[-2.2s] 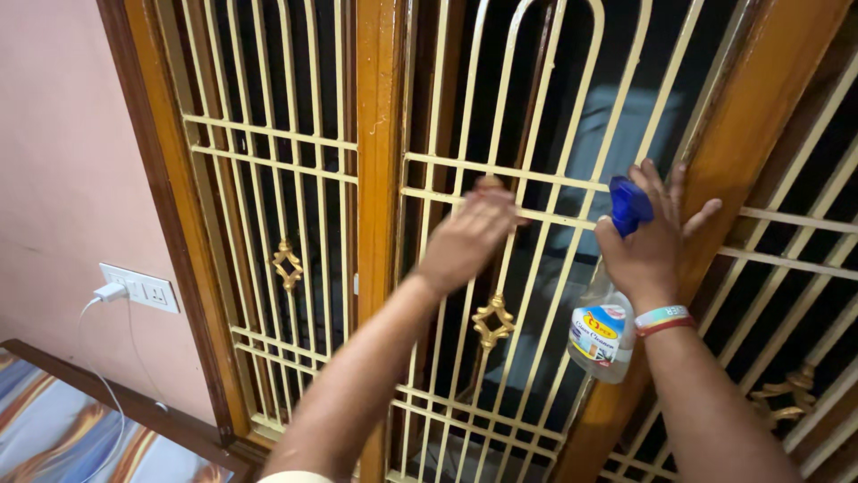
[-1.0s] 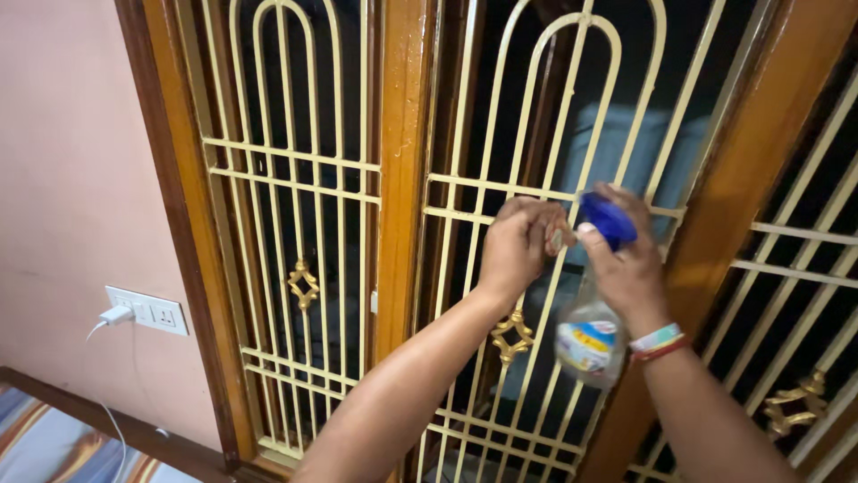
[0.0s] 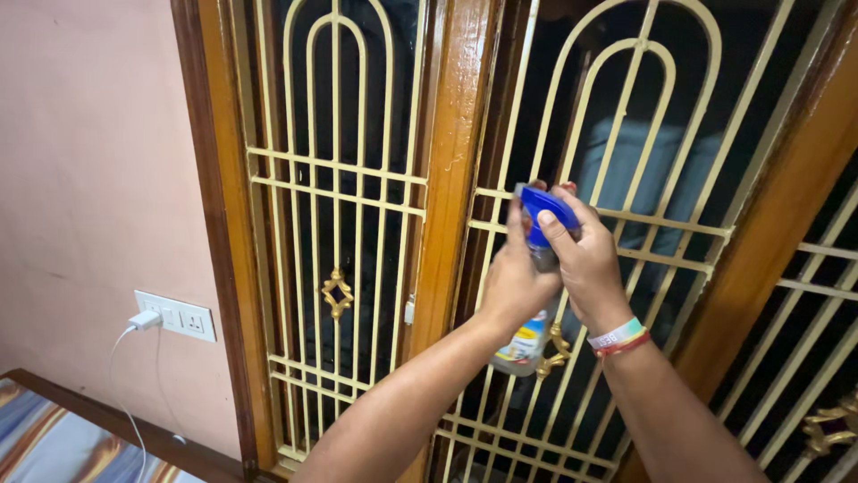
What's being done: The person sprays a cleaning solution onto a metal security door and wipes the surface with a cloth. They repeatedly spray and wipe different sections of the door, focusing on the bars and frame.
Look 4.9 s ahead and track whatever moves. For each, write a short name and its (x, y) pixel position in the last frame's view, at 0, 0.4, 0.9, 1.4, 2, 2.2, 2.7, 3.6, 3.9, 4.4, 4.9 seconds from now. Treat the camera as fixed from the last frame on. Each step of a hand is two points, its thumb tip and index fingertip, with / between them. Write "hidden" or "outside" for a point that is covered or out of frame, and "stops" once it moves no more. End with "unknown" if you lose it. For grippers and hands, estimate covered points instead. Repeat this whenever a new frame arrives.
clear spray bottle with blue nozzle: (527, 298) (496, 281) (483, 275) (467, 267) (499, 238) (512, 225) (500, 230) (505, 247) (508, 248) (512, 262) (510, 259)
small red patterned cloth: (565, 227) (563, 214) (568, 218) (572, 216) (625, 144) (649, 108) (629, 127) (624, 162) (658, 121) (649, 202) (684, 185)
left hand: (565, 265)/(509, 189) (524, 246)/(489, 182) (516, 212)/(511, 196) (515, 206)/(515, 193) (556, 165)/(522, 96) (564, 151)/(552, 92) (557, 172)/(545, 127) (582, 196)/(544, 148) (580, 202)/(552, 154) (560, 209)/(557, 167) (557, 212)/(557, 171)
right hand: (546, 215)/(546, 194) (581, 205)/(585, 190) (577, 216)/(581, 195) (579, 217)/(584, 190) (630, 141)/(628, 133) (624, 124)/(626, 117) (608, 151)/(611, 141) (608, 176)/(603, 166) (646, 130)/(647, 128) (644, 202)/(633, 204) (676, 206)/(663, 201)

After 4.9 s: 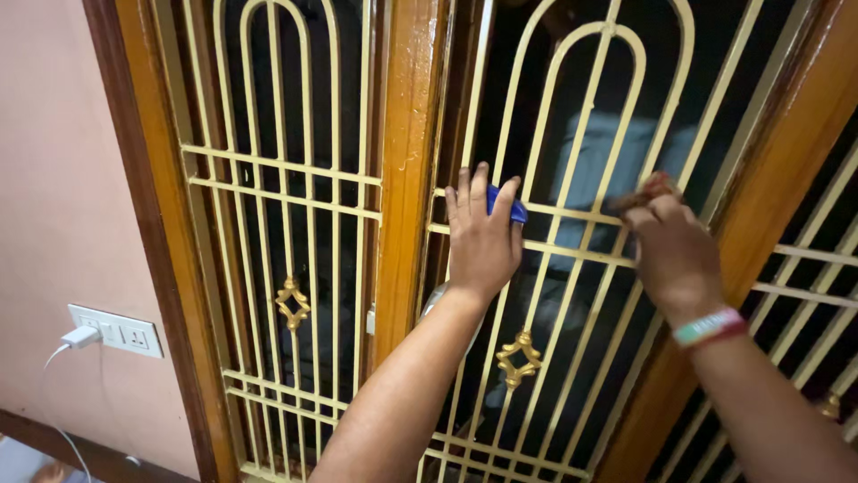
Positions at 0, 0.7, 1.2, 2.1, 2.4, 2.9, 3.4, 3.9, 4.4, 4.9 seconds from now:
small red patterned cloth: (648, 195) (680, 201) (701, 118) (666, 106) (633, 213) (610, 152) (610, 54) (575, 144) (554, 204) (581, 213)
left hand: (517, 224)/(515, 179) (520, 233)/(515, 185) (521, 233)/(517, 185) (521, 236)/(519, 188) (543, 236)/(518, 183) (553, 237)/(512, 180) (548, 233)/(511, 178) (530, 230)/(512, 182) (521, 230)/(512, 183) (515, 232)/(506, 185)
right hand: (639, 217)/(626, 211) (662, 220)/(663, 214) (674, 147)/(691, 127) (658, 134)/(648, 101) (645, 241)/(620, 202) (612, 181)/(587, 148) (604, 94)/(586, 65) (573, 172)/(558, 143) (558, 223)/(529, 205) (580, 239)/(561, 219)

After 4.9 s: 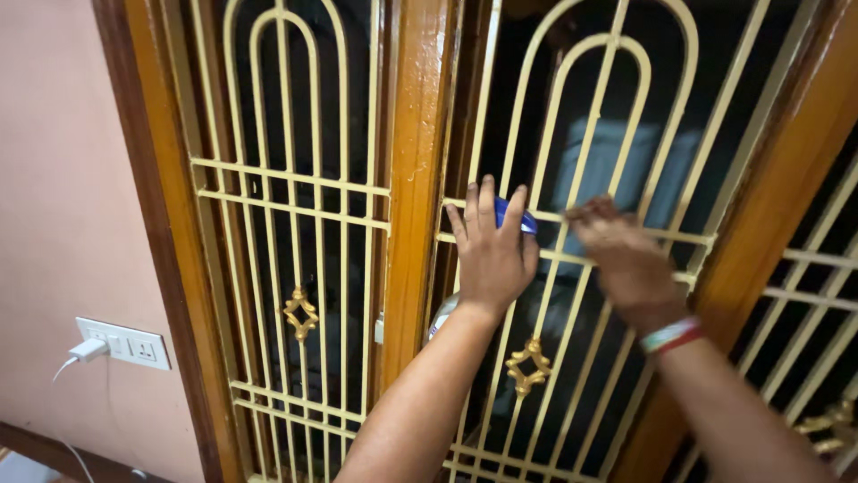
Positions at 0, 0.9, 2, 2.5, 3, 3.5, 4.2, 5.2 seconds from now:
clear spray bottle with blue nozzle: (472, 282) (471, 284) (476, 296) (477, 309) (478, 324) (480, 327) (486, 270) (473, 287)
small red patterned cloth: (594, 213) (682, 237) (612, 251) (676, 262) (679, 264) (681, 261) (676, 263) (613, 255)
left hand: (527, 234)/(518, 186) (544, 232)/(514, 190) (540, 244)/(524, 204) (530, 234)/(501, 197) (519, 231)/(499, 210) (497, 226)/(489, 210) (504, 169)/(489, 151) (509, 293)/(493, 211)
right hand: (593, 240)/(574, 220) (675, 267)/(659, 235) (591, 275)/(574, 252) (670, 286)/(650, 258) (675, 289)/(655, 261) (676, 290)/(656, 259) (671, 292)/(650, 260) (612, 277)/(595, 256)

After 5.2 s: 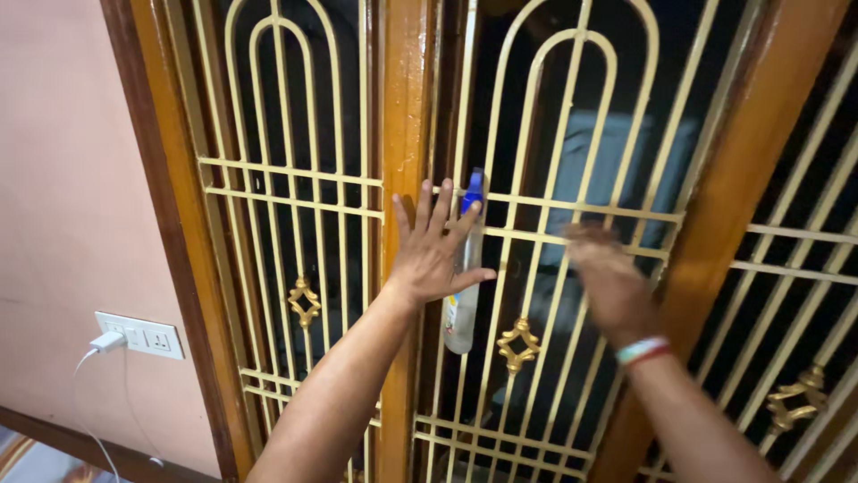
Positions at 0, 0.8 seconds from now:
small red patterned cloth: (586, 235) (590, 196)
left hand: (490, 272)/(474, 197) (470, 257)/(456, 200)
right hand: (585, 255)/(570, 237) (588, 223)/(578, 199)

